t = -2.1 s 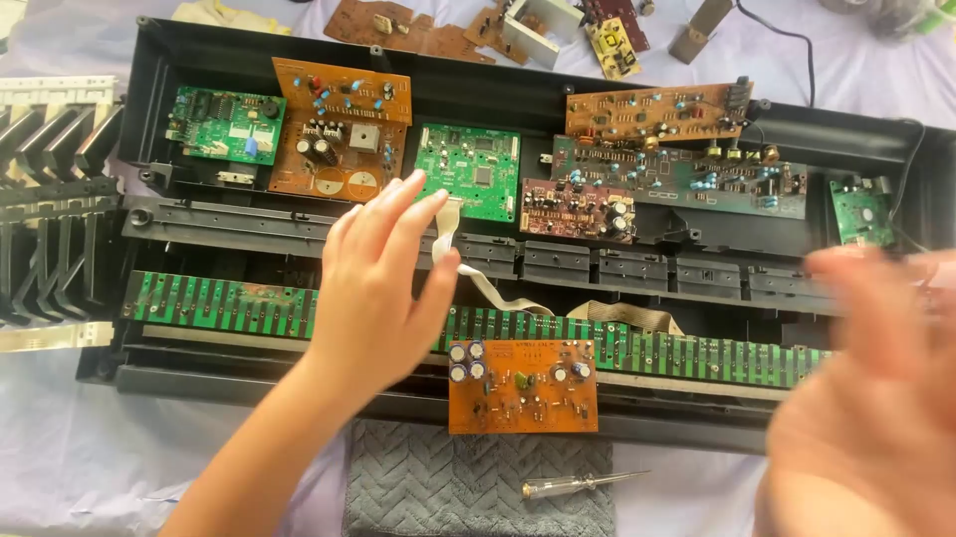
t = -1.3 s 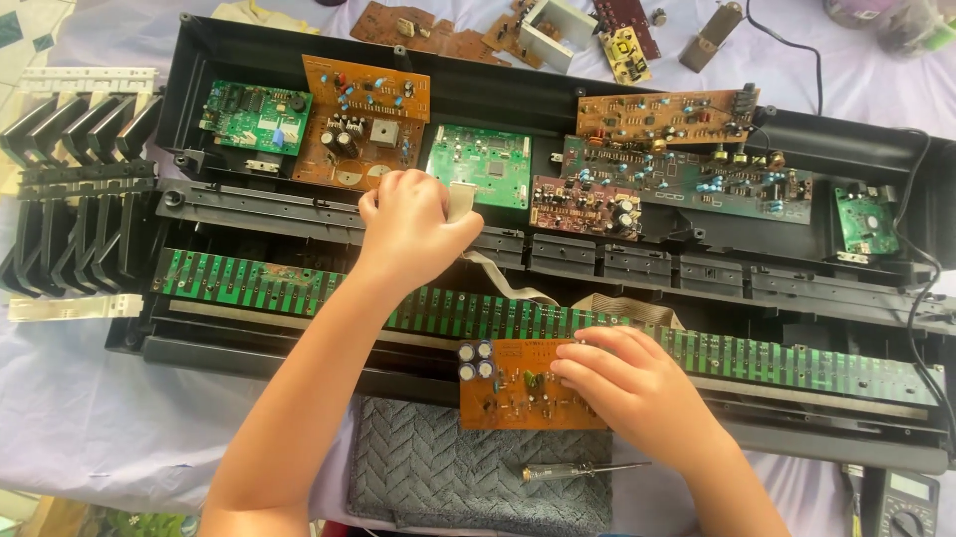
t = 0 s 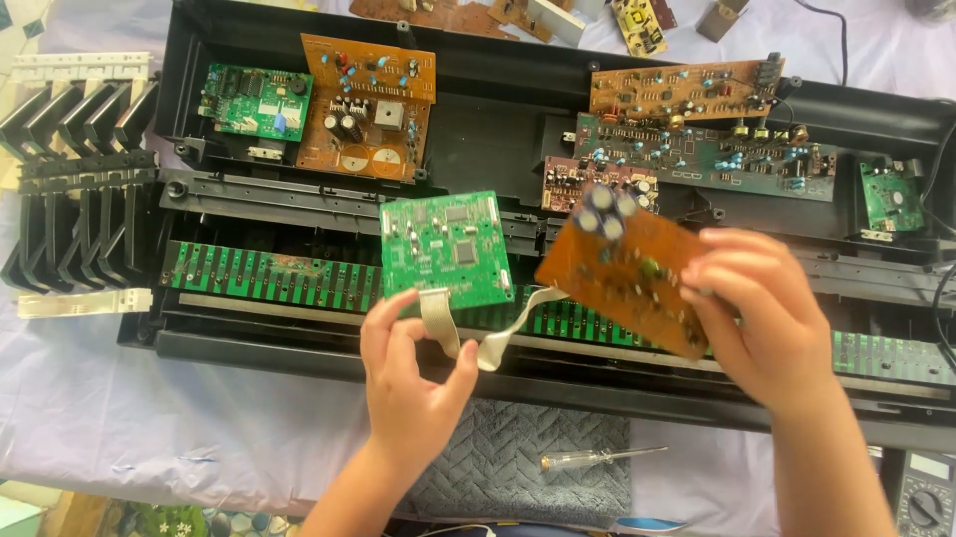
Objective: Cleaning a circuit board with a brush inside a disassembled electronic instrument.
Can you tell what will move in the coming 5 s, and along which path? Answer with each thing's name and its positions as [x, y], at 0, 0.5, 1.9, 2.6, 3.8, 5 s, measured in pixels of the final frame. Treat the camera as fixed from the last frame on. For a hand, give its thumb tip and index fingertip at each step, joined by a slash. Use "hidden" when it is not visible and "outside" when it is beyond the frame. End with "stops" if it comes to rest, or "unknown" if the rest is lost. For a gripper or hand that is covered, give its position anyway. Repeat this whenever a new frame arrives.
square green circuit board with ribbon cable: [445, 251] [444, 268] [447, 264] [464, 275] [607, 366] [607, 372]
orange circuit board with four blue capacitors: [633, 273] [497, 75] [490, 71] [500, 84] stops
black-handled paintbrush: [872, 485] [872, 485] [872, 485] [872, 485] [872, 485] [855, 514]
left hand: [468, 345]/[442, 341] [467, 367]/[435, 360] [467, 363]/[438, 357] [477, 368]/[446, 354] [546, 411]/[539, 341] [520, 382]/[534, 345]
right hand: [688, 291]/[691, 279] [512, 70]/[511, 76] [526, 61]/[514, 65] [498, 262]/[510, 217] [674, 407]/[668, 378] outside

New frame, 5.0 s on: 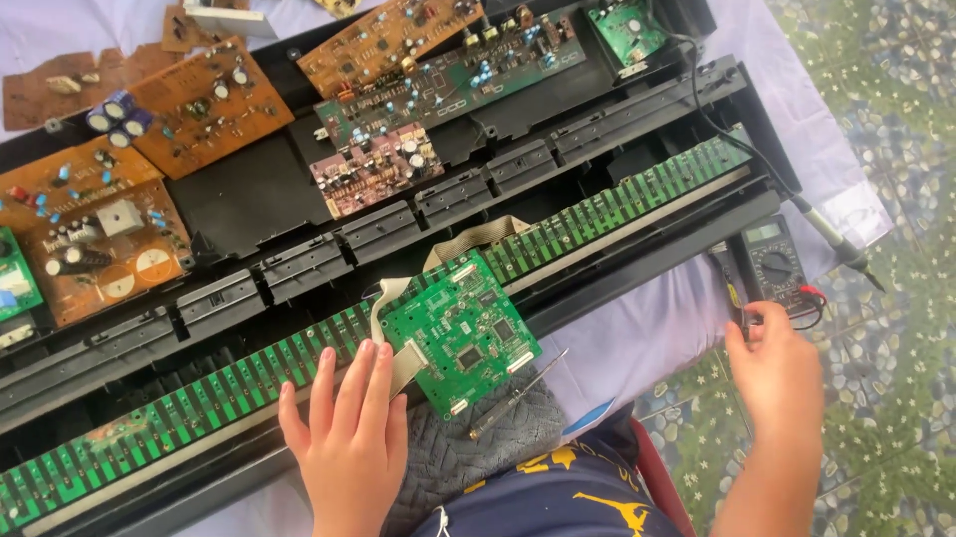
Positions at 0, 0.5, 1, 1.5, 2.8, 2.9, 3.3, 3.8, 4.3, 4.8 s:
square green circuit board with ribbon cable: [459, 334] [449, 334] [447, 331] [447, 331] [435, 326] stops
black-handled paintbrush: [733, 295] [754, 259] [412, 368] [449, 358] [471, 387] [498, 417] [484, 362] [474, 351] [465, 361] [469, 344]
left hand: [394, 389]/[384, 352] [406, 390]/[381, 349] [401, 379]/[380, 347] [397, 378]/[386, 354] [385, 366]/[397, 350] [386, 362]/[396, 351] [410, 357]/[396, 349] [407, 356]/[397, 351] stops
right hand: [734, 328]/[749, 313] [751, 262]/[762, 252] [463, 417]/[448, 389] [500, 400]/[485, 381] [513, 430]/[506, 407] [531, 448]/[510, 429] [530, 411]/[517, 398] [528, 399]/[484, 359] [513, 413]/[473, 373] [524, 366]/[505, 374]

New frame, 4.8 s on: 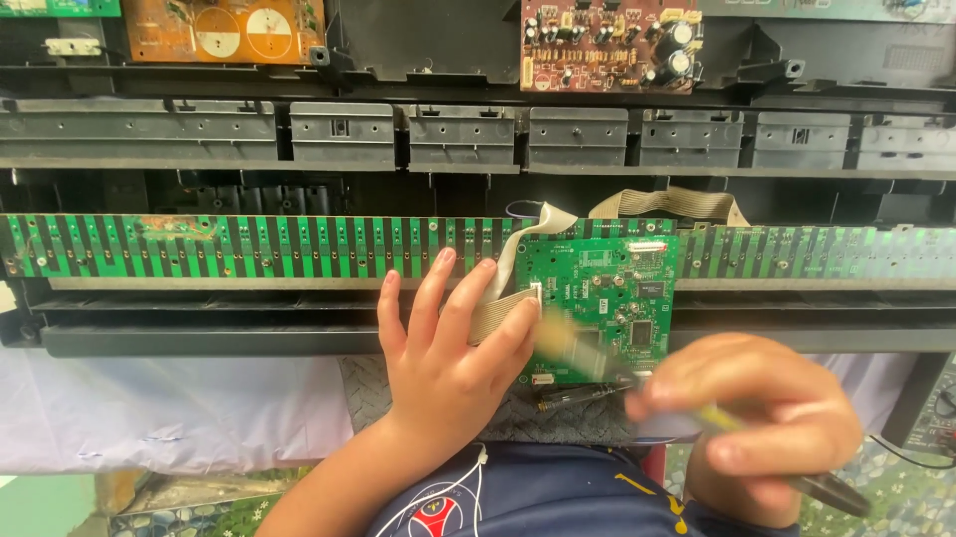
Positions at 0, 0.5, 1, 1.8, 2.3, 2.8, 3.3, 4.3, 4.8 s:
black-handled paintbrush: [687, 403] [663, 367] [645, 330] [662, 349] [770, 422] [577, 275] [564, 263] [782, 331] [826, 379]
right hand: [773, 493]/[710, 461] [730, 457]/[672, 407] [685, 380]/[659, 356] [692, 421]/[661, 379] [812, 474]/[773, 443] [553, 284]/[566, 287] [558, 274]/[579, 269] [691, 329]/[685, 339] [739, 370]/[719, 371]

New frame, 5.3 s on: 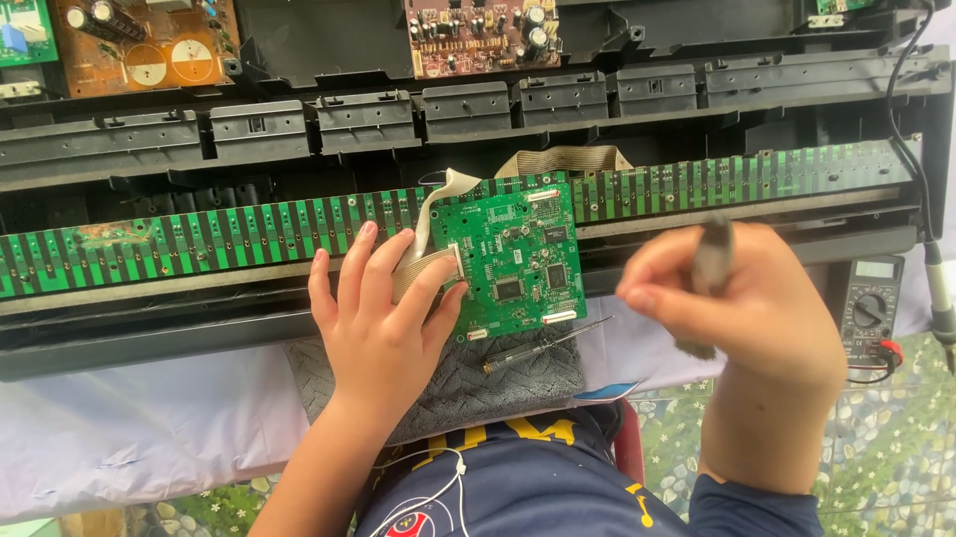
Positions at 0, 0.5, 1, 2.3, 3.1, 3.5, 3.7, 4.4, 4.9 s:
black-handled paintbrush: [707, 283] [789, 439] hidden [520, 329] [577, 336] [549, 350] [562, 344] [583, 322] [580, 235]
left hand: [459, 272]/[446, 265] [455, 273]/[444, 265] [450, 273]/[446, 261] [399, 279]/[446, 254] [400, 273]/[447, 255] [443, 274]/[445, 256] [444, 272]/[447, 256] [442, 269]/[447, 255] [438, 264]/[445, 250]
right hand: [634, 303]/[633, 311] [772, 421]/[775, 445] [934, 445]/[907, 442] [520, 380]/[537, 381] [600, 383]/[610, 389] [561, 396]/[573, 394] [567, 369]/[578, 379] [575, 346]/[588, 368] [580, 266]/[576, 264]

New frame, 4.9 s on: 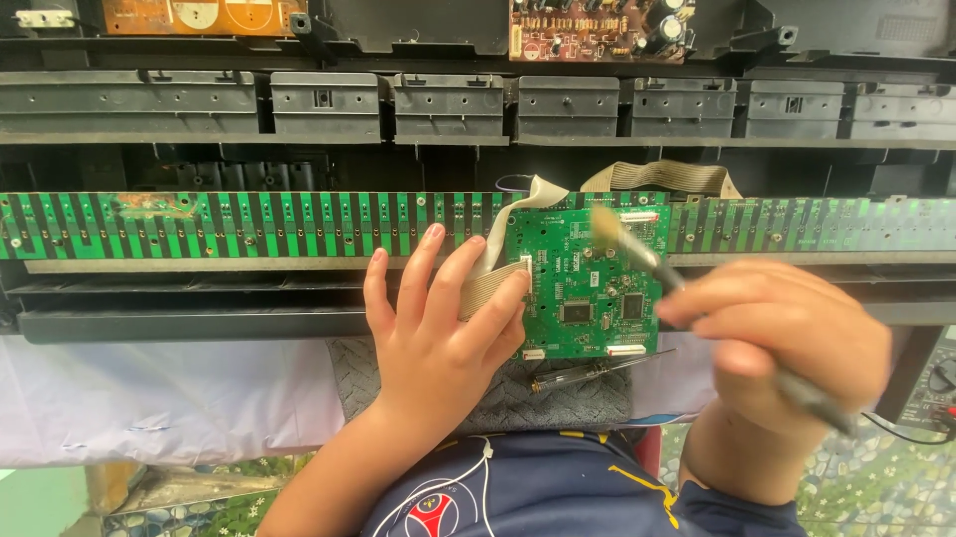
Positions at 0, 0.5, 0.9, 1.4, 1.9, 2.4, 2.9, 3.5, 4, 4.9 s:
black-handled paintbrush: [710, 310] [669, 429] [754, 332] [718, 376] [757, 314] [799, 311] [791, 339] [793, 285] [798, 370] [750, 386]
right hand: [715, 359]/[689, 334] [661, 502]/[676, 460] [758, 388]/[730, 352] [734, 436]/[706, 405] [783, 380]/[724, 347] [877, 325]/[756, 320] [855, 384]/[739, 382] [917, 365]/[784, 290] [931, 429]/[739, 407] [823, 427]/[695, 424]

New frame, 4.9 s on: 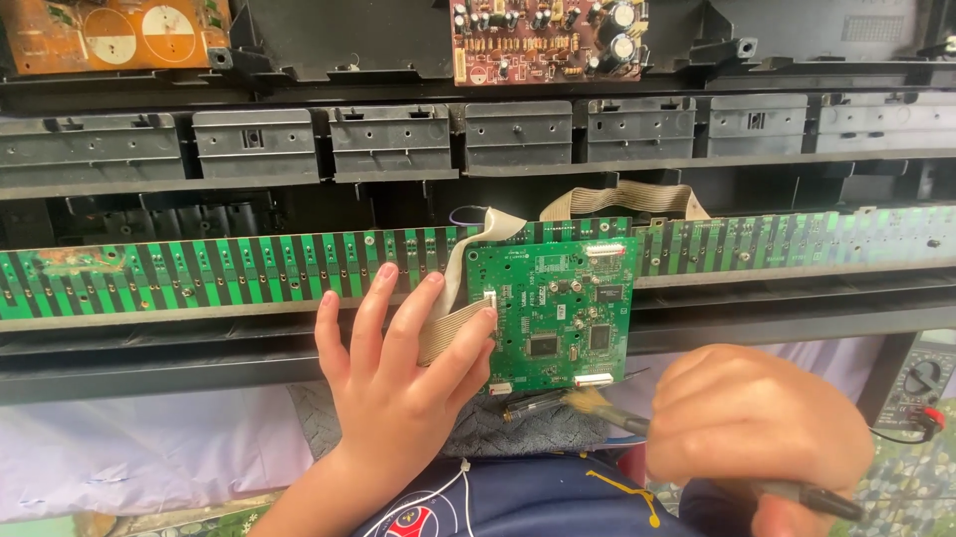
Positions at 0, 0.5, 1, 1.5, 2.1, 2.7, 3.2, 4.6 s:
black-handled paintbrush: [710, 452] [653, 343] [663, 467] [677, 440] [665, 400] [625, 319] [647, 447] [668, 425]
right hand: [779, 527]/[659, 479] [658, 459]/[658, 404] outside/[627, 458] [711, 529]/[651, 437] [649, 447]/[626, 413] [612, 380]/[581, 378] outside/[608, 471] outside/[647, 464]

